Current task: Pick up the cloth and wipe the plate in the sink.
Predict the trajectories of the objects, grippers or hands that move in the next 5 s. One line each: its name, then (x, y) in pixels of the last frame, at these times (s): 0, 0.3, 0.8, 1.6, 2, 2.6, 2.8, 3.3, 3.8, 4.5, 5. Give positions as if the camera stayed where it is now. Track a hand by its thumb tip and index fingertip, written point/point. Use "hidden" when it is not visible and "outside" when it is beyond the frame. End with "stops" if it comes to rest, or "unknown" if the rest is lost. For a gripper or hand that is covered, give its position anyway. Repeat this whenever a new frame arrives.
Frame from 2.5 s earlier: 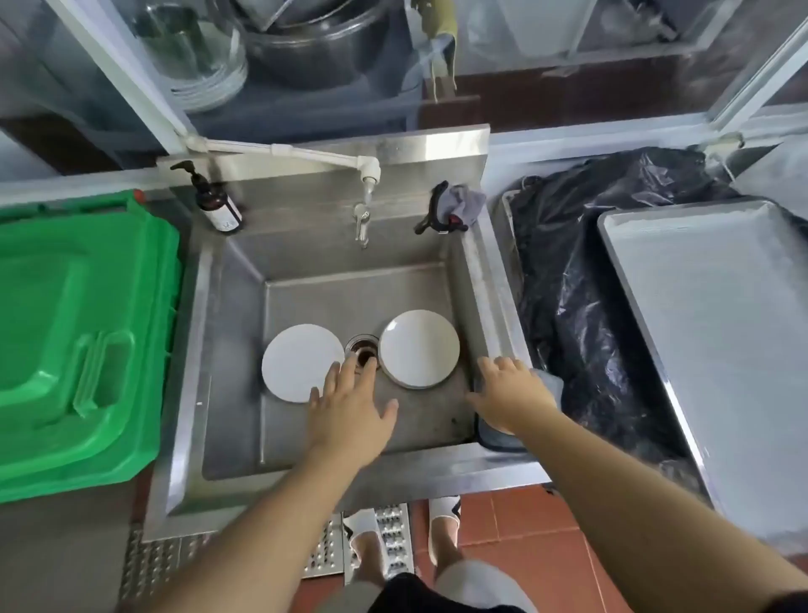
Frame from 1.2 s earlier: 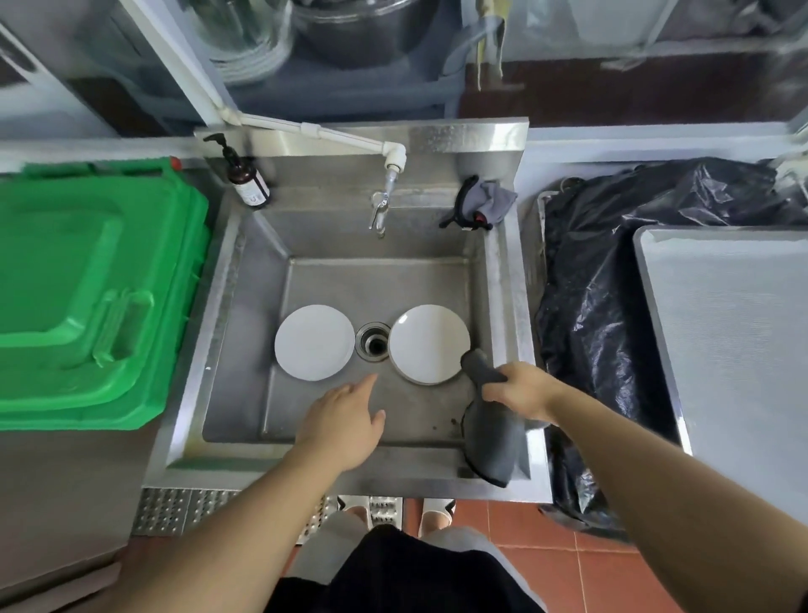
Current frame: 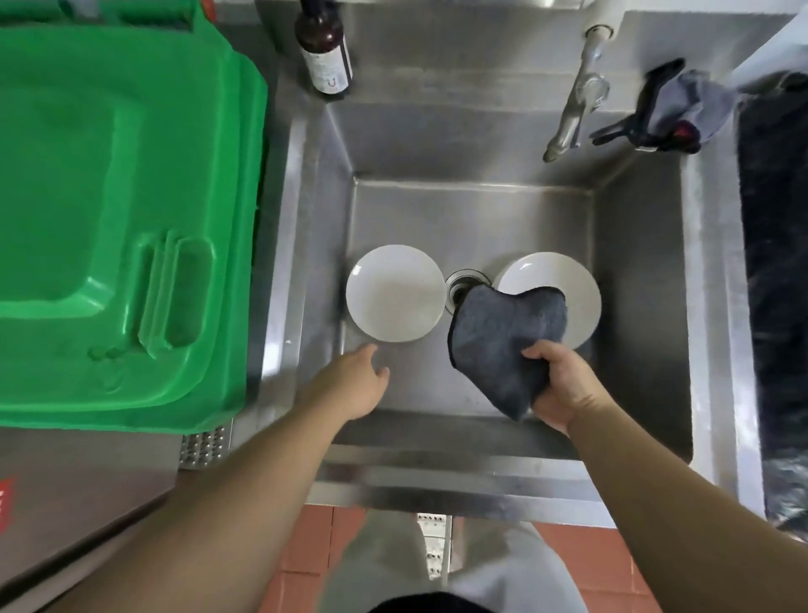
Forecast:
dark gray cloth: (502, 344) (496, 347) (488, 338) (497, 348) (504, 353) (573, 346) (671, 309) outside outside hidden hidden
white round plate: (395, 293) (395, 293) (395, 293) (395, 293) (390, 294) (405, 299) (453, 277) (740, 193) outside hidden hidden
left hand: (386, 363)/(374, 342) (378, 343)/(368, 346) (369, 329)/(365, 334) (366, 332)/(364, 330) (373, 322)/(365, 309) (378, 328)/(363, 287) (414, 322)/(388, 252) (678, 313)/(732, 150) unknown
right hand: (518, 354)/(511, 338) (504, 333)/(506, 334) (495, 328)/(495, 325) (504, 338)/(504, 335) (513, 343)/(514, 338) (592, 321)/(595, 306) (705, 259)/(734, 225) outside outside unknown

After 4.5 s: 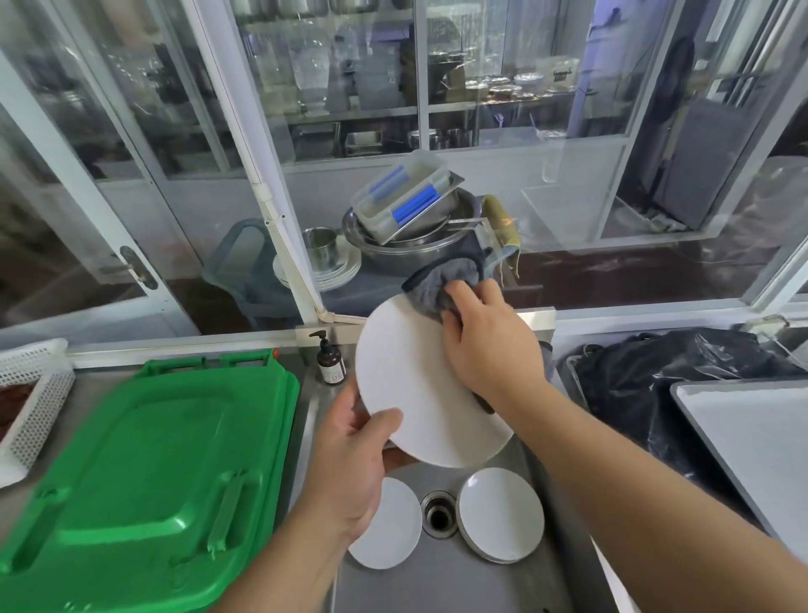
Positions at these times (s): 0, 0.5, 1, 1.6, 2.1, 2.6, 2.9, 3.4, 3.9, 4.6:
dark gray cloth: (444, 288) (396, 341) (483, 306) (511, 347) (509, 342) (515, 334) (510, 323) (496, 354) (525, 317) (511, 353)
white round plate: (436, 379) (450, 370) (436, 360) (435, 363) (432, 334) (437, 350) (433, 349) (422, 325) (447, 348) (448, 320)
left hand: (401, 418)/(397, 368) (411, 412)/(410, 360) (415, 407)/(396, 351) (393, 366)/(391, 343) (393, 336)/(403, 329) (401, 365)/(402, 343) (391, 348)/(404, 334) (399, 347)/(389, 318) (380, 342)/(397, 327) (420, 341)/(415, 313)
right hand: (450, 310)/(453, 300) (411, 365)/(405, 352) (477, 299)/(484, 287) (493, 317)/(491, 314) (509, 311)/(491, 311) (497, 312)/(495, 300) (490, 295)/(485, 290) (485, 326)/(483, 323) (499, 295)/(496, 285) (509, 325)/(511, 320)

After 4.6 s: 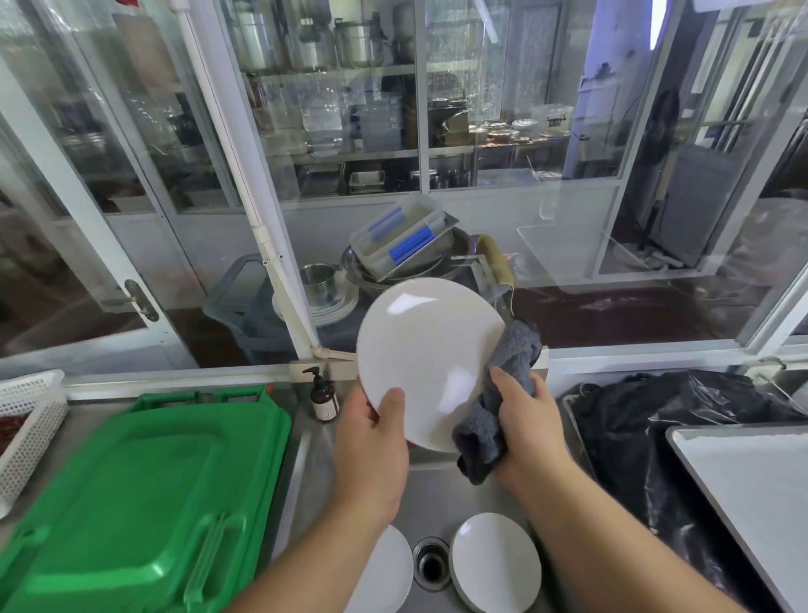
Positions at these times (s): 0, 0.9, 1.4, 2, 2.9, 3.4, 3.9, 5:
dark gray cloth: (494, 399) (494, 361) (437, 342) (432, 375) (486, 413) (517, 368) (491, 393) (441, 381)
white round plate: (433, 364) (426, 365) (459, 397) (421, 369) (426, 361) (444, 396) (427, 354) (447, 371)
left hand: (400, 389)/(396, 360) (393, 390)/(404, 370) (414, 418)/(425, 412) (387, 402)/(390, 394) (408, 408)/(409, 373) (381, 392)/(397, 391) (396, 382)/(409, 373) (413, 413)/(427, 402)
right hand: (491, 371)/(494, 366) (487, 381)/(492, 364) (432, 360)/(439, 352) (413, 392)/(417, 385) (480, 370)/(472, 370) (493, 337)/(492, 330) (490, 350)/(494, 349) (435, 407)/(443, 404)

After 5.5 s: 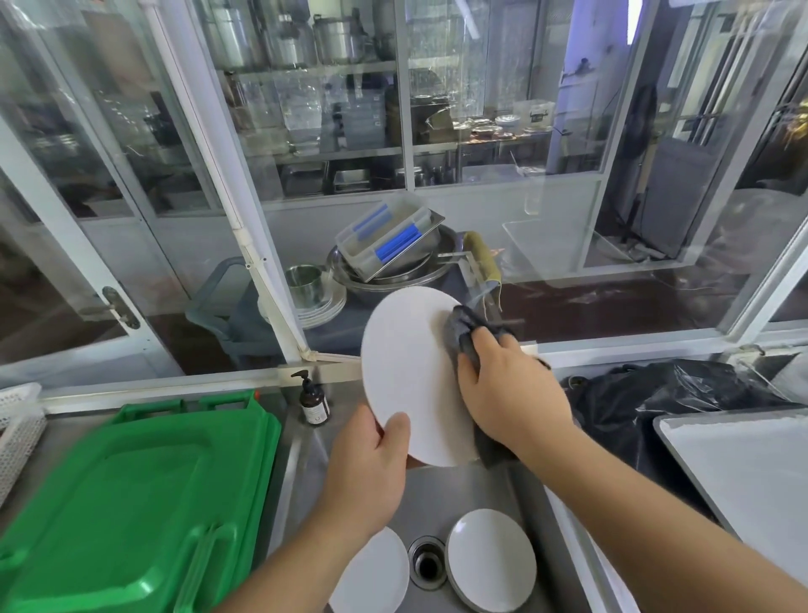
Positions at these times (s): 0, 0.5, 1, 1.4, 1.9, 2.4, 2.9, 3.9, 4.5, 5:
dark gray cloth: (470, 348) (460, 400) (495, 441) (504, 451) (509, 450) (512, 454) (506, 359) (448, 326) (471, 334) (504, 395)
white round plate: (427, 377) (432, 370) (451, 390) (456, 379) (459, 366) (437, 378) (439, 396) (443, 417) (439, 403) (413, 373)
left hand: (400, 413)/(404, 414) (404, 405)/(408, 392) (390, 448)/(414, 392) (411, 439)/(435, 378) (389, 375)/(407, 373) (395, 396)/(402, 374) (400, 414)/(412, 397) (421, 429)/(426, 414) (414, 425)/(417, 403) (396, 403)/(386, 383)
right hand: (465, 352)/(476, 353) (455, 354)/(455, 377) (473, 350)/(454, 381) (503, 374)/(471, 374) (517, 367)/(483, 349) (522, 360)/(483, 376) (493, 310)/(483, 324) (449, 343)/(449, 314) (474, 309)/(463, 299) (480, 341)/(459, 368)

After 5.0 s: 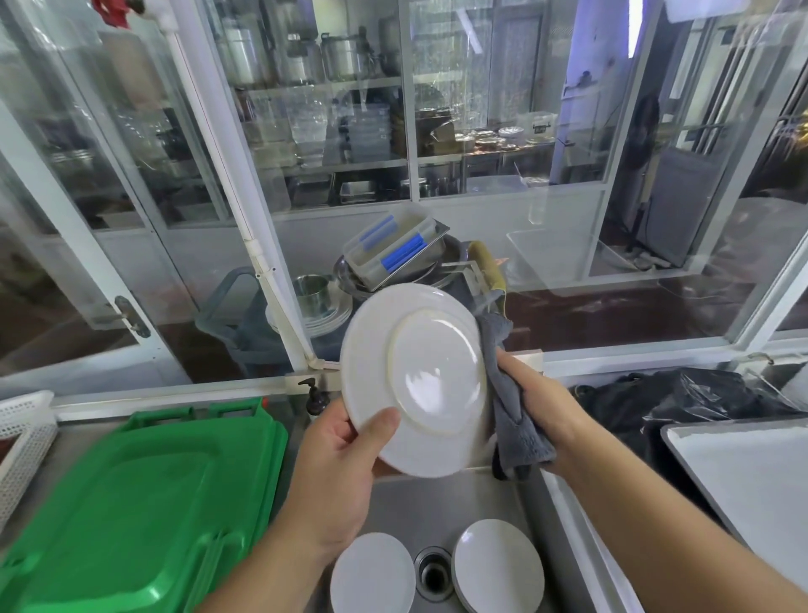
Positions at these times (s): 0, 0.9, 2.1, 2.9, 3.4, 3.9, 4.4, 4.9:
dark gray cloth: (510, 402) (494, 414) (483, 427) (485, 426) (514, 416) (490, 448) (438, 382) (452, 402)
white round plate: (420, 379) (411, 374) (417, 359) (408, 368) (422, 382) (407, 380) (419, 393) (407, 394)
left hand: (404, 409)/(395, 389) (380, 367)/(384, 352) (401, 378)/(401, 356) (390, 371)/(391, 354) (371, 371)/(391, 367) (391, 381)/(399, 366) (404, 403)/(410, 422) (391, 401)/(408, 401)
right hand: (486, 349)/(465, 375) (485, 358)/(455, 371) (489, 373)/(449, 369) (486, 365)/(454, 368) (502, 359)/(473, 365) (483, 400)/(484, 410) (430, 389)/(446, 390) (443, 419)/(457, 423)

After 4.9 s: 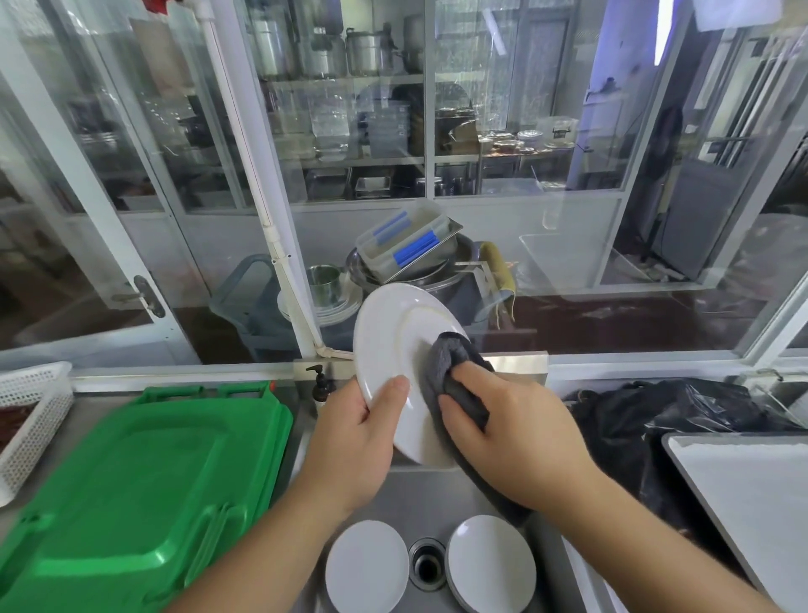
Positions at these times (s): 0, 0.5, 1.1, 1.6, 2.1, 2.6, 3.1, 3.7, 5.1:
dark gray cloth: (457, 386) (475, 337) (480, 431) (501, 448) (495, 497) (522, 498) (552, 551) outside outside
white round plate: (414, 374) (445, 393) (439, 414) (472, 405) (460, 415) (483, 404) (477, 452) (542, 539) outside
left hand: (399, 379)/(414, 382) (416, 398)/(430, 414) (436, 419)/(428, 451) (462, 449)/(441, 462) (453, 463)/(485, 413) (410, 399)/(390, 363) (409, 450)/(419, 443) (469, 495)/(479, 482) outside
right hand: (448, 400)/(461, 406) (463, 306)/(479, 322) (462, 411)/(468, 394) (506, 370)/(496, 388) (512, 403)/(475, 400) (556, 392)/(512, 383) (540, 443)/(516, 435) (652, 581)/(660, 585) outside

